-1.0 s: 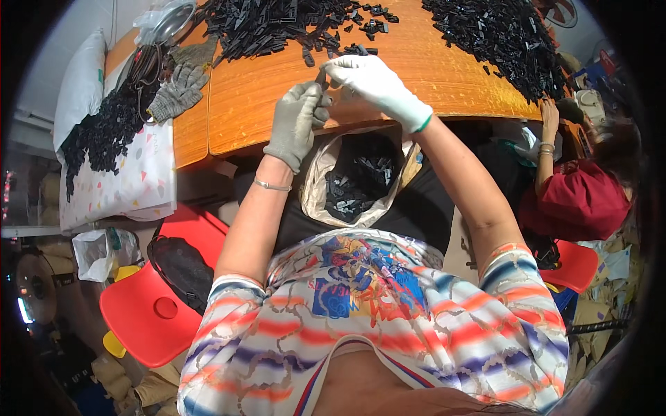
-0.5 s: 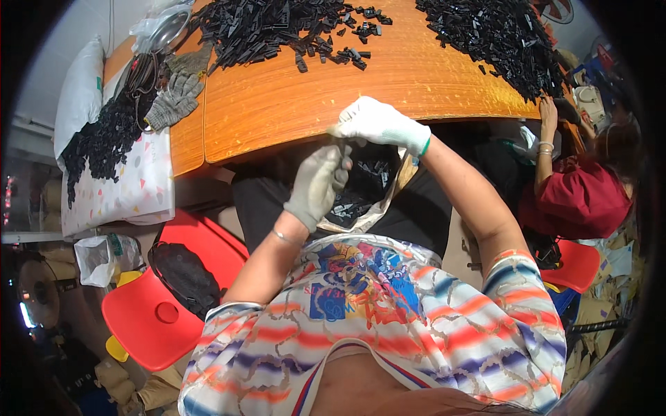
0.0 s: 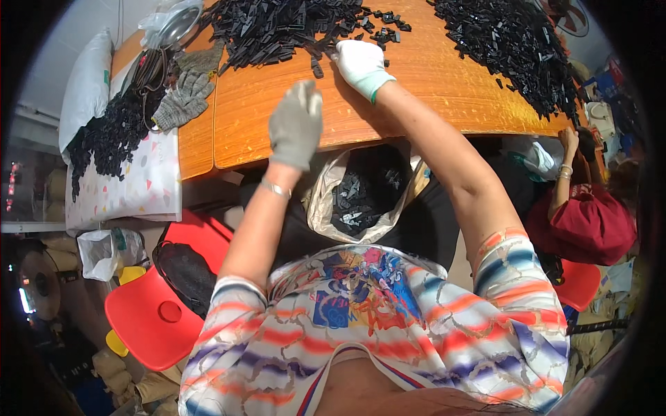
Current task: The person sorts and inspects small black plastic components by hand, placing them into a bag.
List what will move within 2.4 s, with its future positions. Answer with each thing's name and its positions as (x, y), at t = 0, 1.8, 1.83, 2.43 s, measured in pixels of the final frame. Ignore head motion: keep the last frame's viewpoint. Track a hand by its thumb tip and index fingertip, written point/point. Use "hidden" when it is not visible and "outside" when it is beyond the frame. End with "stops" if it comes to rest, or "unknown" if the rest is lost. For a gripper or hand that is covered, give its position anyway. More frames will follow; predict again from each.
small black plastic piece: (316, 70) (323, 89) stops
left hand: (317, 95)/(309, 86) (321, 98)/(328, 96) (320, 99)/(327, 97) (318, 90)/(328, 105)
right hand: (333, 56)/(342, 56) (331, 82)/(334, 76) (330, 83)/(332, 77) (328, 96)/(335, 90)

